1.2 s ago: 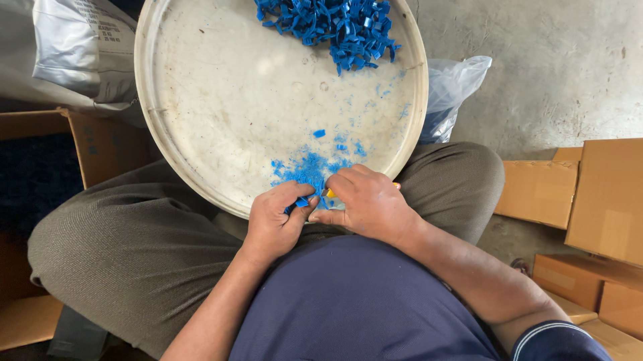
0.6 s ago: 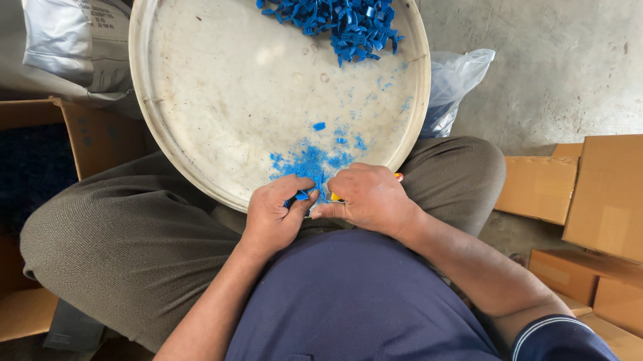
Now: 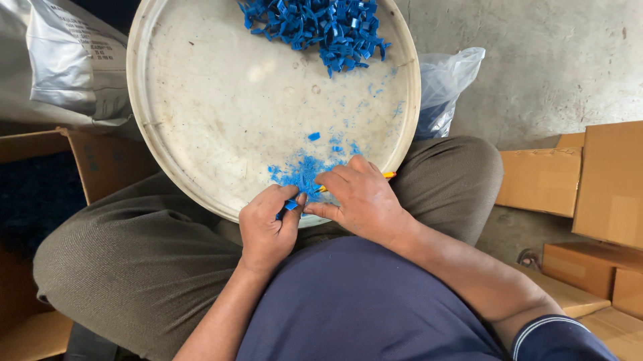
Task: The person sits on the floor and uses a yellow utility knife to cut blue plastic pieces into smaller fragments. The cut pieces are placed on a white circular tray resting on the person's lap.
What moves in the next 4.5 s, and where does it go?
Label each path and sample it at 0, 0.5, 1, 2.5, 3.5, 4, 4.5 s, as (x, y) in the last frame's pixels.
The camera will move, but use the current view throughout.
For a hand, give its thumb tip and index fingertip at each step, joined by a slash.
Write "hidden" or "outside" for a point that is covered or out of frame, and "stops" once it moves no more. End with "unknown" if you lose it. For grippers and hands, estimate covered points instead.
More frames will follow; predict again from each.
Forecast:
yellow utility knife: (354, 183) (356, 184) (360, 184) (334, 196) (335, 202) (336, 202) (391, 170)
handful of blue plastic pieces: (290, 206) (294, 207) (293, 207) (298, 215) (300, 218) (300, 217) (222, 186)
left hand: (302, 196)/(298, 193) (305, 199)/(300, 195) (304, 199)/(299, 196) (310, 208)/(310, 210) (315, 205)/(316, 209) (313, 203)/(313, 205) (223, 178)/(214, 159)
right hand: (312, 213)/(318, 180) (313, 214)/(326, 192) (313, 209)/(332, 198) (309, 224)/(328, 196) (313, 228)/(337, 204) (311, 220)/(336, 201) (365, 152)/(365, 153)

